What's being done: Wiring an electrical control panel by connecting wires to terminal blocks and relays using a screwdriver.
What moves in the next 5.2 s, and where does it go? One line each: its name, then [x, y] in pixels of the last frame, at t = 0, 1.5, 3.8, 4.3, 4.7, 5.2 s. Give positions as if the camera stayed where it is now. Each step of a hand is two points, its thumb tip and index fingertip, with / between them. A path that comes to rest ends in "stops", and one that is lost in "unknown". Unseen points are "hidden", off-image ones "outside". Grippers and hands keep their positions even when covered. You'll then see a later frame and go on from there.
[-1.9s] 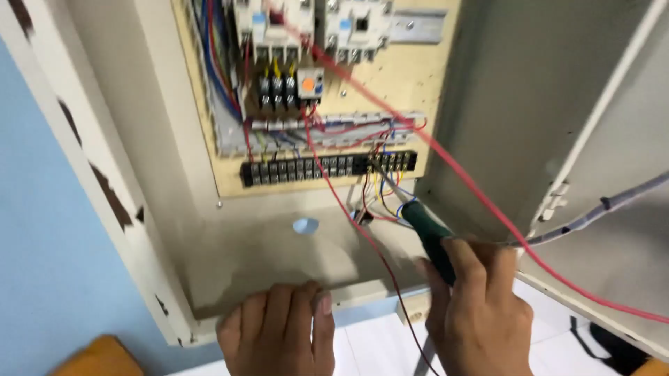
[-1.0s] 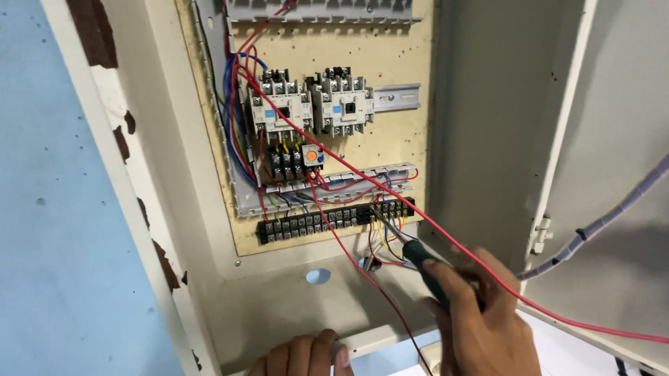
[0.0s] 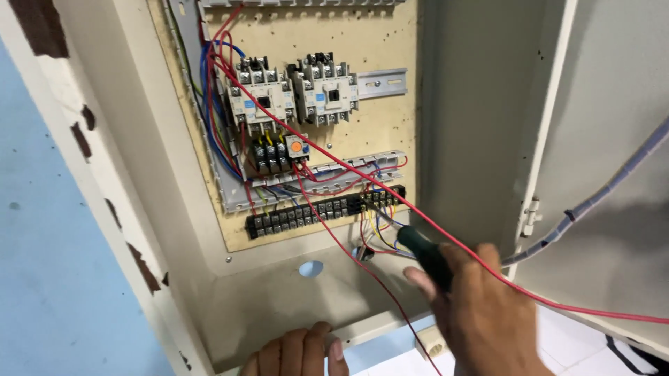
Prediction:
green-handled screwdriver: [411, 239] [377, 246] hidden hidden outside outside
right hand: [413, 277]/[447, 248] [414, 304]/[373, 288] unknown

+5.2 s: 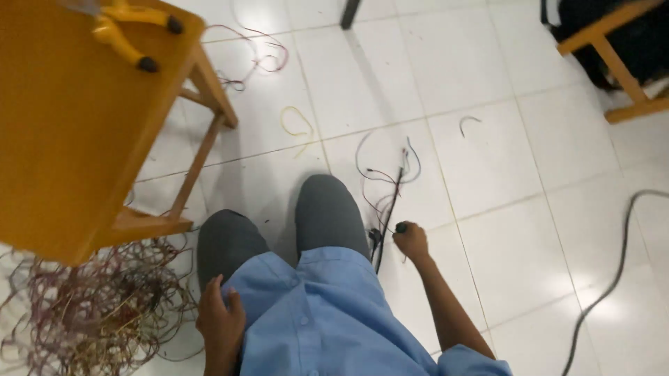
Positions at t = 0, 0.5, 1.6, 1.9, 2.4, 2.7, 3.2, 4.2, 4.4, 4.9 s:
green-handled screwdriver: [402, 229] [376, 316] [407, 209] [435, 182] [483, 114] [401, 176] [359, 201] [343, 284] [346, 286] [586, 238]
short red wire: [378, 204] [378, 204] [382, 194] [412, 162] [397, 126] [352, 193] [302, 210] [297, 309] [293, 314] [214, 346]
left hand: [229, 283]/[221, 275] [237, 257]/[223, 239] [228, 246]/[209, 234] [231, 247]/[214, 238] [263, 158]/[278, 138] [340, 197]/[339, 178] [261, 242]/[265, 231] [264, 328]/[273, 310] [232, 330]/[247, 305] outside
right hand: [397, 236]/[398, 233] [372, 319]/[370, 319] [400, 189]/[400, 190] [423, 167]/[424, 168] [439, 122]/[441, 121] [359, 187]/[355, 183] [321, 201]/[316, 194] [291, 268]/[291, 273] [304, 274]/[317, 283] [470, 288]/[499, 280]

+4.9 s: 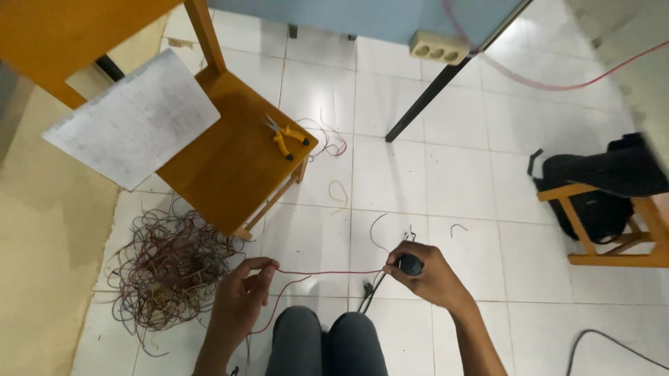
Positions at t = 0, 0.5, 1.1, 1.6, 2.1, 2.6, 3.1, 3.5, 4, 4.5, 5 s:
green-handled screwdriver: [409, 265] outside outside [622, 94] outside outside [628, 122] [604, 81] outside outside outside
short red wire: [319, 273] [452, 316] outside outside outside outside outside [433, 11] outside outside [643, 58]
left hand: [270, 270]/[278, 267] [306, 273]/[316, 274] outside outside outside outside outside outside outside outside outside/[663, 75]
right hand: [385, 270]/[391, 269] outside [638, 169]/[640, 153] [599, 69]/[598, 72] outside outside [594, 95]/[599, 89] [547, 41]/[546, 48] outside [620, 35]/[612, 40] outside

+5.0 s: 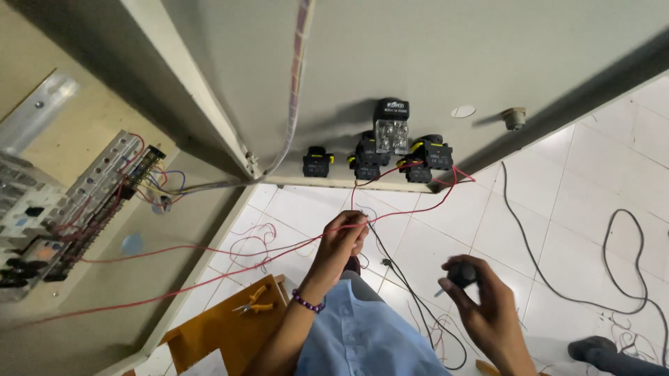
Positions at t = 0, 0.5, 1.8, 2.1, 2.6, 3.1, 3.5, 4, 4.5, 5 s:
green-handled screwdriver: [459, 276] hidden [431, 260] [431, 249] [442, 227] [454, 189] [452, 184] [454, 178] [451, 179] [538, 327]
short red wire: [355, 232] [393, 182] [398, 173] [380, 190] [383, 170] [387, 144] [383, 140] [388, 156] [380, 169] [367, 229]
left hand: [364, 222]/[366, 224] [404, 171]/[406, 182] [410, 167]/[390, 185] [383, 179]/[405, 175] [386, 169]/[394, 174] [389, 143]/[396, 141] [387, 141]/[392, 138] [388, 155]/[391, 160] [381, 166]/[382, 171] [365, 229]/[366, 237]

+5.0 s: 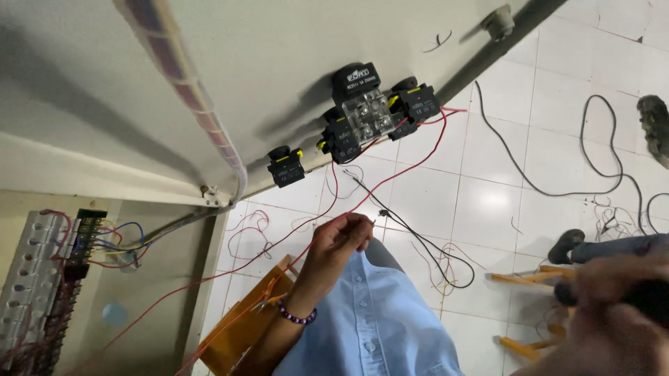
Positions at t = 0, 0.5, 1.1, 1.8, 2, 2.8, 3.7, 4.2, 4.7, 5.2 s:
green-handled screwdriver: [580, 295] [437, 277] [429, 292] [442, 289] [440, 290] [497, 287] [470, 251] [452, 238] [447, 228] [443, 199]
short red wire: [368, 225] [398, 285] [392, 289] [400, 296] [400, 293] [363, 214] [385, 166] [381, 156] [379, 149] [377, 129]
left hand: [366, 227]/[369, 233] [393, 287]/[382, 303] [391, 292]/[391, 298] [395, 297]/[397, 304] [398, 296]/[397, 304] [361, 218]/[365, 213] [384, 174]/[386, 166] [379, 163]/[382, 158] [377, 157]/[380, 152] [376, 136]/[378, 131]
right hand: [607, 303]/[600, 280] [405, 286]/[404, 282] [398, 292]/[401, 294] [411, 293]/[409, 292] [407, 293]/[409, 295] [521, 296]/[557, 278] [493, 293]/[535, 307] [470, 280]/[506, 293] [465, 270]/[495, 279] [453, 235]/[486, 233]

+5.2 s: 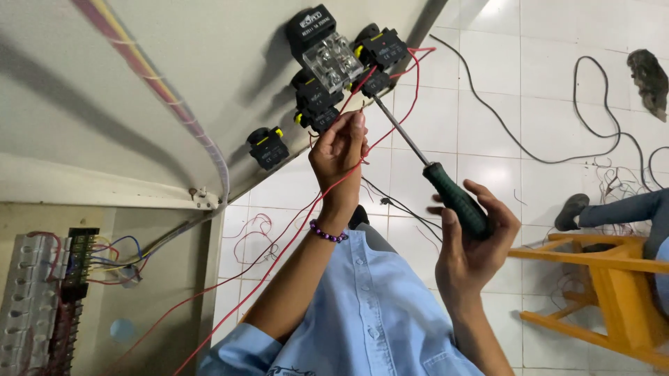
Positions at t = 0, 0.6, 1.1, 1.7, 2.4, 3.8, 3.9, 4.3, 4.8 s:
green-handled screwdriver: [435, 173] [435, 128] [443, 121] [426, 132] [442, 127] stops
short red wire: [361, 112] [345, 90] [339, 93] [342, 89] hidden [336, 114] [336, 114] [332, 112] [333, 110]
left hand: [360, 118]/[362, 113] [341, 100]/[347, 92] [343, 98]/[336, 89] [346, 94]/[336, 87] [345, 95]/[338, 118] [350, 92]/[348, 87] [349, 91]/[347, 87] [347, 86]/[344, 83] [347, 90]/[345, 91]
right hand: [449, 209]/[482, 202] [470, 163]/[485, 151] [483, 143]/[500, 143] [467, 166]/[478, 143] [486, 146]/[490, 142] [477, 143]/[490, 135] stops

